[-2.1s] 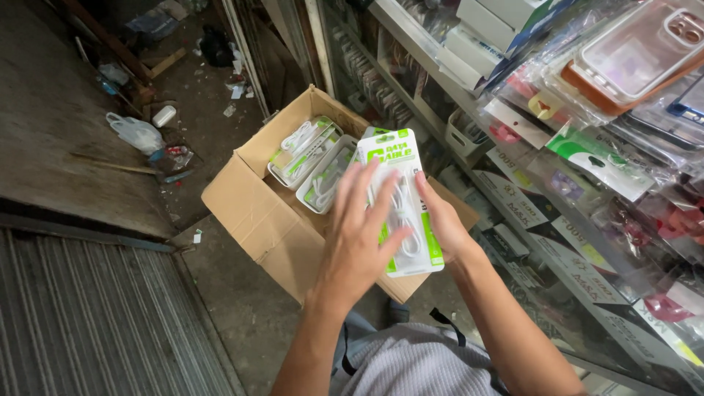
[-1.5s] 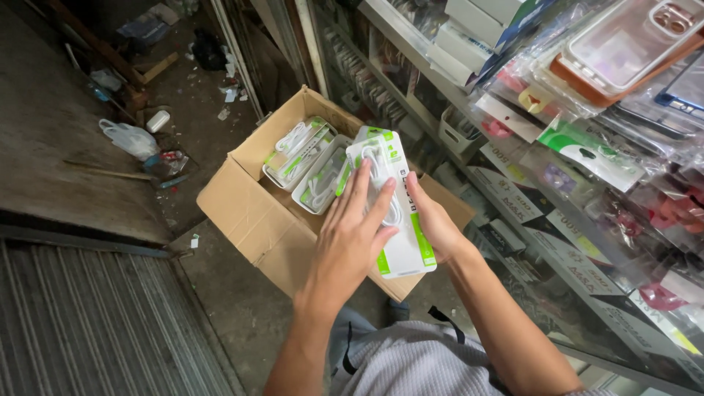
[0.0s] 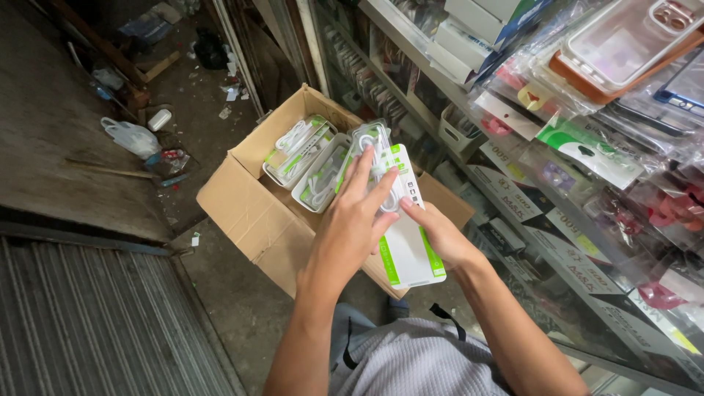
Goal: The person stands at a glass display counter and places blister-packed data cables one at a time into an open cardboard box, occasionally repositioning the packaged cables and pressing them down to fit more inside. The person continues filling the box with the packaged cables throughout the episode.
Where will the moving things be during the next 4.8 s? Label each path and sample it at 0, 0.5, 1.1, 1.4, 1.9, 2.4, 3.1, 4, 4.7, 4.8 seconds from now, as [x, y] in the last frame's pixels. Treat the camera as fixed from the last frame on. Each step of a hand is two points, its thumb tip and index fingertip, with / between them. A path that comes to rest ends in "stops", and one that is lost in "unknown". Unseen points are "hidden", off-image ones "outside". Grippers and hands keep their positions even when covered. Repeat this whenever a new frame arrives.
white and green data cable card: [405, 218] [395, 234] [402, 228] [398, 244] [402, 242] [401, 240] [398, 239] [397, 224] [383, 202] [379, 194]
white cable in clear blister: [376, 173] [363, 194] [372, 183] [354, 166] [360, 168] [365, 178] [375, 196] [386, 213] [388, 211] [382, 204]
left hand: [397, 218]/[398, 170] [368, 181]/[366, 168] [374, 155]/[372, 149] [355, 139]/[356, 136] [362, 142]/[360, 137] [367, 153]/[364, 148] [381, 213]/[340, 135] [397, 254]/[372, 169] [400, 251]/[367, 170] [380, 222]/[333, 166]
right hand: [406, 201]/[384, 214] [398, 211]/[366, 227] [401, 218]/[376, 223] [401, 228]/[375, 240] [399, 236]/[377, 238] [411, 212]/[368, 231] [420, 200]/[371, 227] [417, 184]/[377, 192] [398, 168]/[365, 179] [389, 168]/[358, 175]

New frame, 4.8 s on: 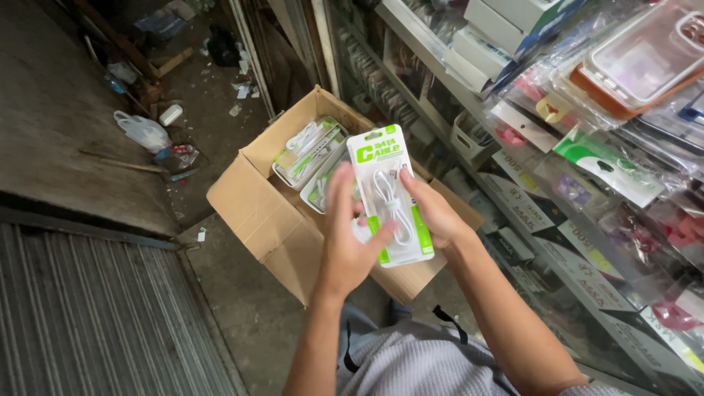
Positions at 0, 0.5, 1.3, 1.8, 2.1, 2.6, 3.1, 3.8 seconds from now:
white and green data cable card: [391, 197] [337, 186] [370, 155] [372, 152] [376, 149] [397, 171] [391, 163] [374, 162]
white cable in clear blister: [393, 207] [329, 187] [360, 147] [364, 144] [370, 142] [391, 162] [377, 158] [349, 145]
left hand: [396, 226]/[350, 168] [334, 210]/[329, 196] [357, 174]/[353, 165] [365, 172]/[354, 156] [367, 170]/[360, 153] [384, 187]/[378, 165] [347, 177]/[345, 167] [324, 189]/[321, 190]
right hand: [405, 172]/[372, 177] [348, 199]/[348, 185] [382, 165]/[392, 158] [376, 170]/[391, 162] [380, 167]/[392, 160] [393, 187]/[416, 176] [364, 172]/[371, 161] [340, 174]/[330, 174]

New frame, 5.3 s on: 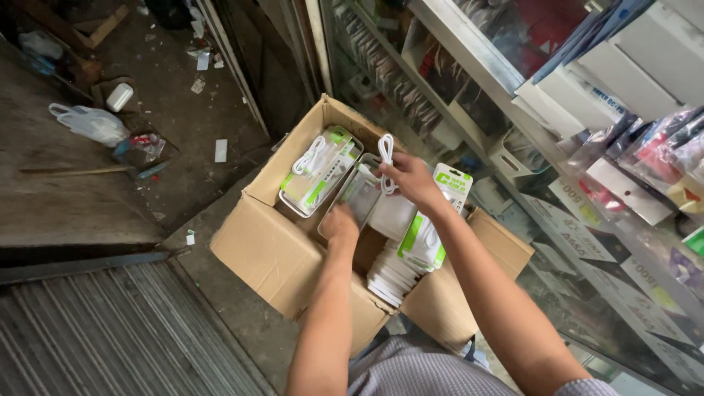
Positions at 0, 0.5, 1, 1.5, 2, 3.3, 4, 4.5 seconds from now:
grey and green backing card: [359, 192] [359, 192] [359, 192] [359, 192] [359, 192] [356, 195] [387, 216] [506, 287]
white cable in clear blister: [386, 164] [393, 174] [381, 194] [393, 187] [402, 182] [394, 185] [439, 210] [524, 297]
left hand: [342, 204]/[342, 214] [343, 201]/[335, 204] [362, 218]/[359, 218] [358, 199]/[369, 200] [343, 205]/[335, 199] [348, 208]/[347, 210] [382, 236]/[371, 209] [505, 331]/[494, 285]
right hand: [382, 163]/[378, 166] [392, 176]/[385, 172] [382, 208]/[389, 190] [397, 185]/[392, 175] [406, 179]/[405, 173] [398, 181]/[397, 180] [448, 208]/[436, 202] [539, 294]/[519, 278]

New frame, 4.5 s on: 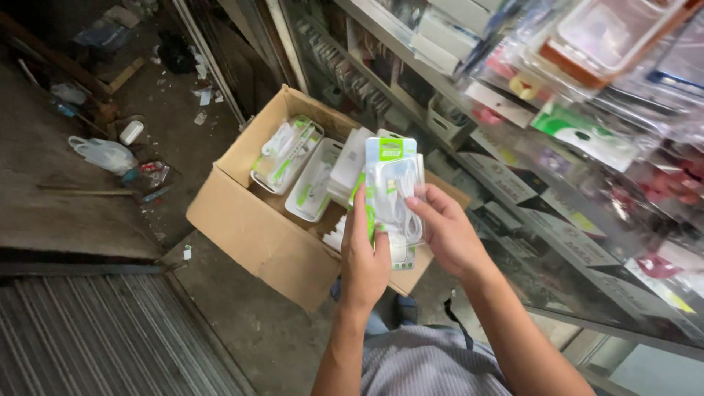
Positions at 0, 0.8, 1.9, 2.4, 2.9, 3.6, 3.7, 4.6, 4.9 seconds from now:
grey and green backing card: [391, 200] [417, 241] [402, 290] [426, 296] [482, 309] [477, 303] [475, 300] [498, 296] [495, 295]
white cable in clear blister: [400, 202] [423, 249] [369, 293] [386, 293] [454, 259] [452, 236] [449, 233] [475, 230] [467, 231]
left hand: [380, 227]/[361, 183] [442, 283]/[410, 244] [357, 306]/[355, 271] [390, 311]/[388, 277] [457, 278]/[410, 216] [456, 251]/[408, 186] [453, 248]/[405, 184] [479, 241]/[442, 172] [476, 240]/[431, 177]
right hand: [413, 200]/[401, 192] [446, 242]/[435, 230] [390, 306]/[393, 259] [449, 288]/[407, 283] [514, 291]/[445, 283] [500, 275]/[441, 278] [499, 272]/[440, 275] [522, 267]/[459, 269] [520, 263]/[457, 270]

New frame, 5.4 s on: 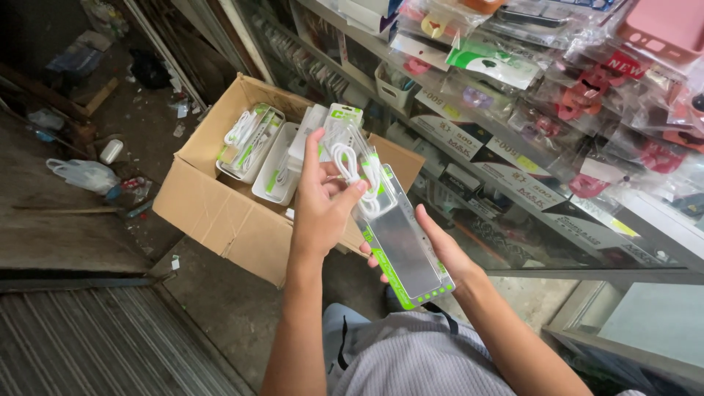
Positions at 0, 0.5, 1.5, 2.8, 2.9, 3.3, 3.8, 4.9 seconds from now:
grey and green backing card: [404, 239] [417, 237] [416, 252] [401, 232] [400, 227] [388, 217] [381, 187] [298, 126]
white cable in clear blister: [359, 176] [377, 171] [372, 199] [392, 230] [393, 231] [385, 227] [379, 203] hidden
left hand: [361, 183]/[323, 129] [387, 191]/[343, 133] [368, 191]/[356, 142] [393, 226]/[373, 189] [396, 228]/[376, 192] [386, 227]/[365, 192] [407, 244]/[374, 210] [279, 153]/[291, 139]
right hand: [420, 205]/[370, 222] [441, 202]/[385, 213] [432, 218]/[381, 233] [422, 201]/[376, 214] [420, 197]/[375, 208] [405, 186]/[369, 198] [397, 181]/[376, 184] [295, 142]/[299, 119]

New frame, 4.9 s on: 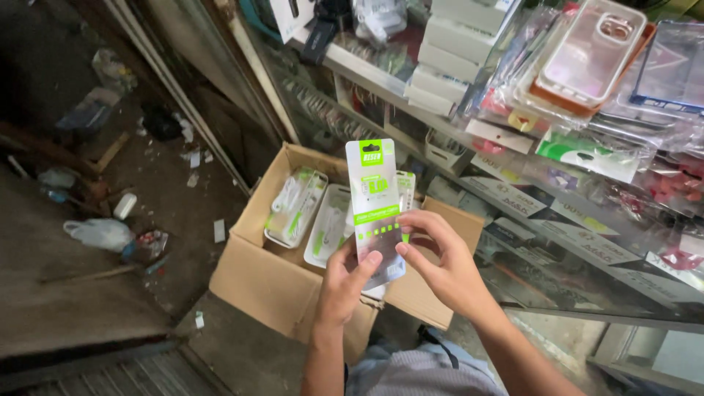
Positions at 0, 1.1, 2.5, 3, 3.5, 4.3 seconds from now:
grey and green backing card: [376, 213] [392, 219] [388, 233] stops
white cable in clear blister: hidden [332, 224] [325, 245] [321, 245] [317, 235] [345, 209]
left hand: [376, 255]/[380, 234] [380, 235]/[372, 218] [319, 256]/[320, 257] [322, 257]/[319, 256] [315, 255]/[312, 253] [325, 248]/[322, 249]
right hand: [401, 248]/[399, 222] [406, 230]/[410, 220] [321, 226]/[322, 226] [310, 228]/[310, 227] [313, 218]/[318, 215] [341, 216]/[332, 204]

